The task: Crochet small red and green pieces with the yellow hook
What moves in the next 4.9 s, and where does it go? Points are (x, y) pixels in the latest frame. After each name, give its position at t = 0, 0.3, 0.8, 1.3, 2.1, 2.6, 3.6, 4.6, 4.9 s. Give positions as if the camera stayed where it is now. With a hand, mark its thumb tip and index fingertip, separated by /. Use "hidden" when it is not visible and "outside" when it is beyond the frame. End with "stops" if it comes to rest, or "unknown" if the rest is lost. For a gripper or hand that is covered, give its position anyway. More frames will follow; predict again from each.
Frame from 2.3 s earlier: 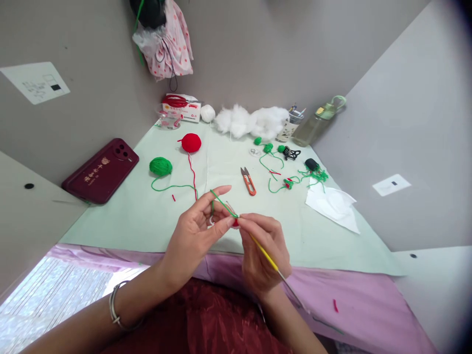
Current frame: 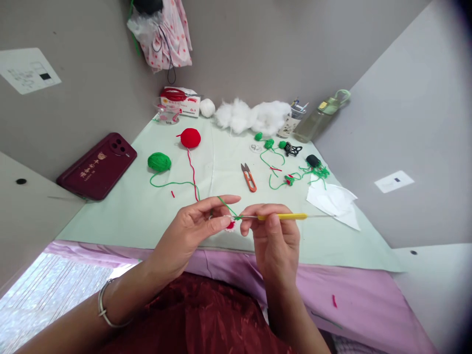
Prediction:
yellow crochet hook: (286, 216) (299, 231) (274, 264) (287, 220) (274, 265) (284, 243) (284, 213) (285, 217) (294, 232)
small red, white and green crochet piece: (232, 224) (231, 224) (235, 222) (243, 232) (236, 226) (237, 226) (234, 225) (239, 230) (233, 230)
left hand: (233, 215)/(240, 199) (234, 217)/(239, 200) (239, 220)/(239, 195) (237, 222)/(248, 201) (238, 218)/(243, 198) (241, 224)/(243, 196) (232, 215)/(238, 199) (227, 207)/(245, 194) (231, 215)/(247, 203)
right hand: (270, 214)/(258, 216) (271, 224)/(257, 223) (243, 234)/(235, 223) (264, 221)/(252, 223) (248, 235)/(236, 225) (250, 224)/(237, 220) (266, 211)/(253, 215) (271, 217)/(259, 221) (265, 228)/(250, 229)

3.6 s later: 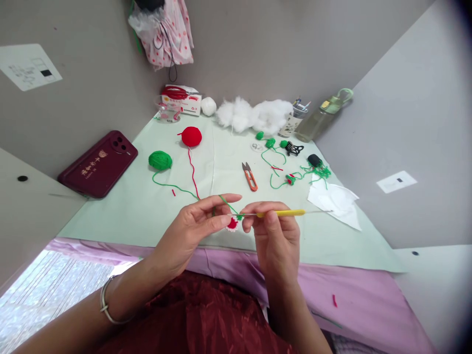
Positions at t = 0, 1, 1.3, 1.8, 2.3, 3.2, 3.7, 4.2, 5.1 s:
yellow crochet hook: (285, 212) (287, 216) (296, 231) (257, 277) (290, 234) (286, 211) (299, 227) (292, 259) (290, 236)
left hand: (234, 214)/(240, 198) (228, 205)/(247, 193) (233, 213)/(248, 201) (241, 223)/(243, 197) (243, 219)/(242, 192) (235, 216)/(241, 199) (233, 216)/(238, 198) (237, 219)/(238, 195) (234, 210)/(238, 197)
right hand: (267, 210)/(254, 214) (273, 216)/(260, 219) (267, 227)/(252, 228) (246, 237)/(232, 228) (252, 221)/(242, 217) (270, 210)/(255, 213) (273, 222)/(259, 219) (250, 238)/(241, 227) (255, 222)/(246, 214)

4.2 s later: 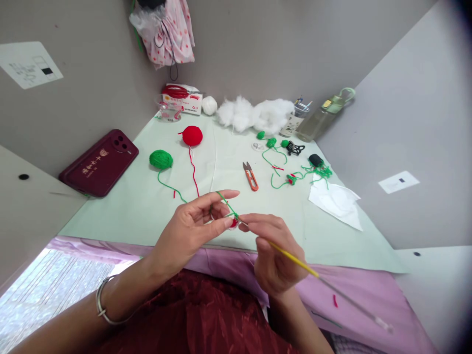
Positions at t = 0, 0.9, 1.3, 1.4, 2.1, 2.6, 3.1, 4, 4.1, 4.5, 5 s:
yellow crochet hook: (294, 260) (292, 236) (287, 218) (286, 212) (293, 256) (296, 220) (306, 257) (295, 223) (296, 225) (300, 260) (282, 267)
small red, white and green crochet piece: (235, 221) (228, 217) (238, 223) (238, 223) (234, 222) (235, 226) (236, 225) (241, 235) (238, 235) (234, 225) (233, 227)
left hand: (238, 219)/(239, 194) (235, 210)/(239, 196) (242, 219)/(245, 198) (239, 218)/(243, 199) (239, 218)/(241, 198) (239, 219)/(243, 201) (240, 221)/(242, 201) (239, 230)/(248, 211) (234, 221)/(244, 207) (235, 224)/(241, 202) (239, 224)/(243, 199)
right hand: (252, 238)/(242, 227) (257, 222)/(248, 214) (262, 213)/(252, 212) (268, 210)/(256, 211) (261, 237)/(245, 229) (277, 218)/(262, 221) (265, 240)/(250, 231) (275, 223)/(260, 227) (274, 226)/(259, 228) (264, 240)/(246, 233) (242, 240)/(234, 230)

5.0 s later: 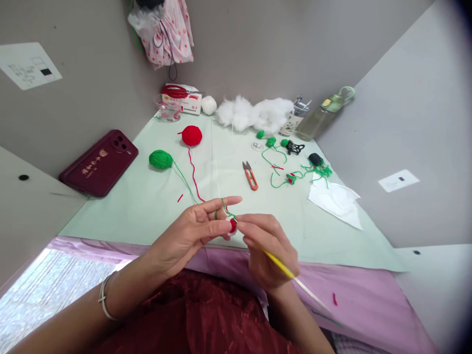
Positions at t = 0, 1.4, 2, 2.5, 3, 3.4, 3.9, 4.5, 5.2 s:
yellow crochet hook: (281, 265) (277, 221) (290, 221) (306, 237) (250, 277) (288, 230) (289, 223) (284, 212) (283, 215)
small red, white and green crochet piece: (232, 226) (240, 232) (241, 227) (235, 228) (238, 228) (238, 223) (235, 223) (231, 228) (237, 224)
left hand: (239, 223)/(242, 198) (248, 231)/(247, 202) (240, 221)/(243, 199) (236, 217)/(242, 201) (241, 223)/(244, 201) (240, 219)/(242, 196) (240, 215)/(242, 196) (239, 222)/(245, 196) (239, 224)/(242, 200)
right hand: (242, 239)/(234, 229) (249, 225)/(243, 224) (263, 218)/(253, 215) (268, 229)/(255, 228) (241, 236)/(228, 229) (253, 219)/(242, 217) (258, 216)/(248, 215) (265, 209)/(255, 213) (261, 212)/(250, 214)

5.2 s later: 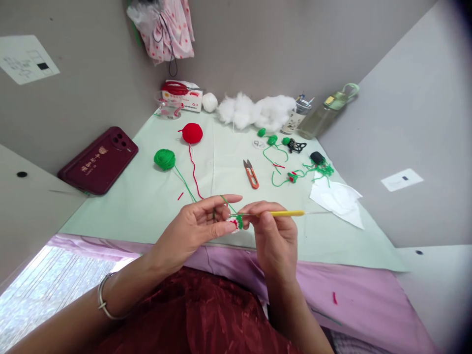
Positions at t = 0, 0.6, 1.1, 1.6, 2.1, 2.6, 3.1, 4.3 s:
yellow crochet hook: (284, 213) (302, 230) (306, 253) (297, 251) (296, 225) (300, 249) (300, 258) (266, 290)
small red, white and green crochet piece: (237, 223) (234, 227) (237, 226) (238, 226) (245, 236) (235, 230) stops
left hand: (240, 223)/(242, 199) (236, 218)/(243, 202) (239, 220)/(241, 201) (244, 231)/(243, 198) (236, 232)/(249, 212) (232, 218)/(236, 206) (232, 205)/(237, 191) (242, 225)/(240, 193)
right hand: (262, 211)/(250, 213) (268, 224)/(253, 225) (261, 236)/(247, 232) (255, 232)/(241, 231) (269, 224)/(258, 229) (258, 234)/(242, 235) (253, 232)/(240, 233) (241, 240)/(230, 231)

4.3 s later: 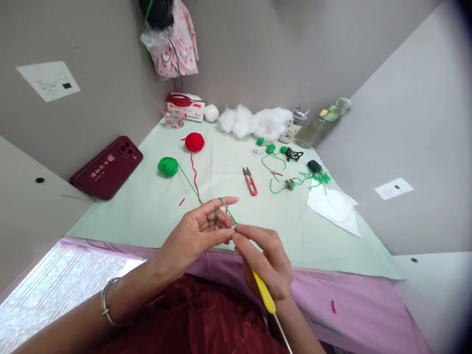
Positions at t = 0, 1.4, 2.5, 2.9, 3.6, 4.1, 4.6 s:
yellow crochet hook: (263, 290) (278, 255) (282, 246) (269, 231) (269, 227) (275, 217) (284, 257)
small red, white and green crochet piece: (235, 231) (230, 221) (223, 224) (228, 233) (231, 227) (228, 228) (226, 225)
left hand: (241, 230)/(239, 199) (234, 220)/(231, 192) (223, 224)/(229, 191) (229, 232)/(237, 201) (233, 223)/(235, 197) (229, 221)/(234, 204) (231, 222)/(231, 200)
right hand: (240, 243)/(230, 234) (242, 230)/(231, 224) (249, 234)/(240, 231) (247, 227)/(238, 228) (245, 220)/(237, 219) (257, 218)/(246, 223) (247, 240)/(233, 233)

